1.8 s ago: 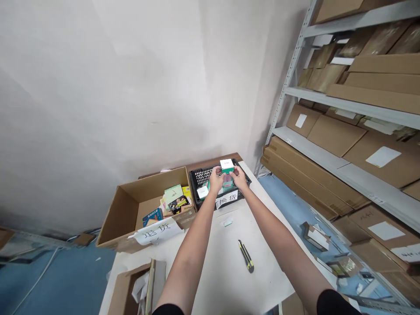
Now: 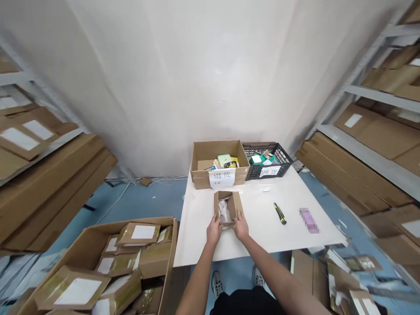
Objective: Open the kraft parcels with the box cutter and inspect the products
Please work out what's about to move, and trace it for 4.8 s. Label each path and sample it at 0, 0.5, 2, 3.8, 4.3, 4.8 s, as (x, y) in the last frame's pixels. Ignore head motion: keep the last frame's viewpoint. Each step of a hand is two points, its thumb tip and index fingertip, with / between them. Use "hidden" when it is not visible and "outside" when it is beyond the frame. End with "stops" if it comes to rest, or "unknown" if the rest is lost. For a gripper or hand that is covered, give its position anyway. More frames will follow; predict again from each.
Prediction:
kraft box with white packing paper: (226, 209) (297, 197) (392, 284) hidden hidden hidden
left hand: (220, 227)/(223, 224) (288, 212)/(289, 211) (379, 242)/(390, 238) outside unknown
right hand: (234, 228)/(231, 224) (300, 222)/(302, 220) (399, 253)/(400, 239) (128, 310)/(112, 309) outside unknown

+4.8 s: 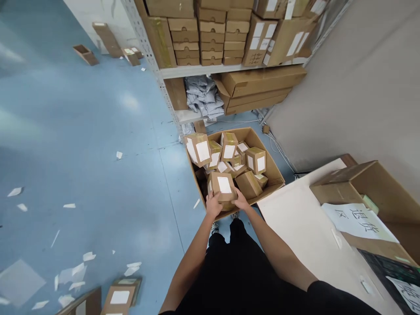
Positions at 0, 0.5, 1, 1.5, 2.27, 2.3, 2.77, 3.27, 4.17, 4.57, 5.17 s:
taped kraft parcel with white label: (222, 188) (276, 190) (330, 239) (367, 270) (375, 262) (375, 263) (367, 266) (379, 277) (377, 271) (380, 270) (382, 275)
yellow and black box cutter: (347, 306) (347, 306) (347, 306) (347, 306) (347, 306) (347, 306) (348, 303) (355, 271) (346, 259) (342, 286) (368, 283)
left hand: (222, 203)/(220, 192) (253, 201)/(257, 190) (292, 238)/(297, 228) (319, 265)/(327, 257) (326, 246)/(337, 230) (326, 246)/(337, 230) (325, 247)/(335, 230) (329, 260)/(335, 236) (331, 263)/(338, 240) (332, 262)/(339, 240) (337, 267)/(332, 243)

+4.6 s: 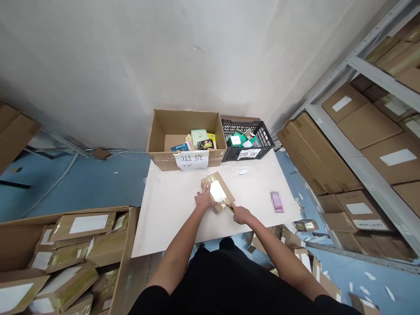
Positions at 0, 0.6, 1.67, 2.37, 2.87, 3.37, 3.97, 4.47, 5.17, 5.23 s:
taped kraft parcel with white label: (217, 192) (220, 193) (260, 193) (216, 193) (217, 193) (219, 194) (218, 190) stops
yellow and black box cutter: (233, 209) (237, 184) (240, 194) (237, 201) (241, 204) (233, 200) (229, 193) (241, 179) (241, 201) (241, 199)
left hand: (219, 205)/(210, 184) (222, 204)/(210, 192) (258, 210)/(264, 190) (223, 202)/(218, 189) (223, 203)/(218, 189) (212, 191)/(208, 182) (212, 198)/(218, 184) (224, 201)/(222, 188) (223, 198)/(221, 187) (223, 198)/(221, 187)
right hand: (236, 218)/(229, 208) (230, 187)/(239, 180) (240, 190)/(239, 193) (237, 193)/(239, 200) (237, 199)/(241, 206) (228, 198)/(233, 200) (226, 193)/(231, 194) (240, 178)/(241, 183) (239, 194)/(243, 202) (240, 195)/(244, 203)

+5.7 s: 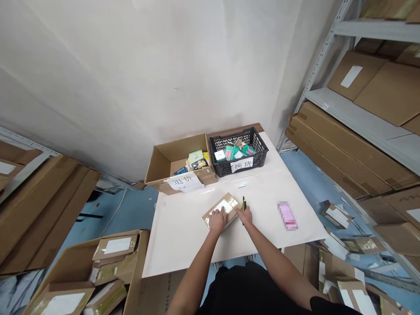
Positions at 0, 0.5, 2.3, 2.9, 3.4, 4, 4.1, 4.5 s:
taped kraft parcel with white label: (222, 213) (225, 213) (196, 219) (199, 216) (199, 210) stops
yellow and black box cutter: (244, 206) (238, 200) (197, 216) (216, 216) (222, 213) (222, 217) stops
left hand: (224, 214)/(221, 207) (217, 222)/(214, 215) (194, 226)/(188, 212) (196, 225)/(189, 214) (199, 220)/(200, 208) unknown
right hand: (235, 207)/(241, 210) (234, 198)/(235, 201) (195, 221)/(199, 218) (212, 220)/(219, 218) (221, 205)/(222, 214) (219, 211)/(223, 220) (220, 213)/(224, 222) (220, 216)/(225, 224)

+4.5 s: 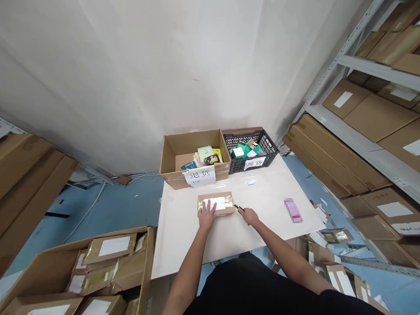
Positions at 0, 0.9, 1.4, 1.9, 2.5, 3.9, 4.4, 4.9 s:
taped kraft parcel with white label: (216, 204) (217, 203) (224, 201) (232, 198) (236, 201) (225, 207) (227, 211) (226, 211)
yellow and black box cutter: (241, 210) (232, 191) (240, 199) (258, 200) (260, 204) stops
left hand: (216, 214)/(216, 203) (209, 213)/(207, 211) (224, 213)/(223, 213) (232, 211)/(235, 195) (245, 210)/(237, 198) (223, 210)/(215, 197) (221, 205)/(217, 207) (212, 211)/(211, 207)
right hand: (238, 208)/(242, 217) (227, 193)/(232, 194) (232, 202)/(238, 201) (255, 197)/(255, 202) (256, 199)/(259, 205) (240, 206)/(245, 199) (234, 203)/(236, 194) (234, 205)/(237, 193)

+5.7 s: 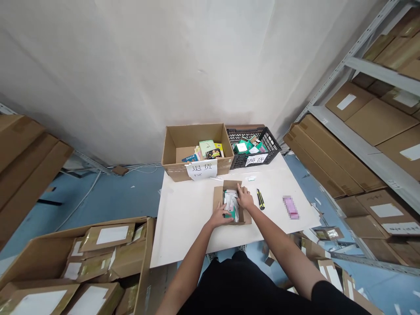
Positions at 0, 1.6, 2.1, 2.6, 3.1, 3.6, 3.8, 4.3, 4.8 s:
taped kraft parcel with white label: (231, 204) (232, 204) (233, 200) (224, 199) (200, 203) (198, 205) (194, 205) stops
small dark green product box: (229, 208) (234, 202) (230, 197) (225, 199) (231, 193) (230, 199) stops
right hand: (239, 199)/(238, 185) (238, 191)/(235, 188) (226, 197)/(229, 192) (227, 200)/(225, 190) (232, 193)/(232, 183) (231, 206)/(235, 192) (238, 207)/(234, 196) (236, 203)/(234, 195) (235, 200)/(233, 198)

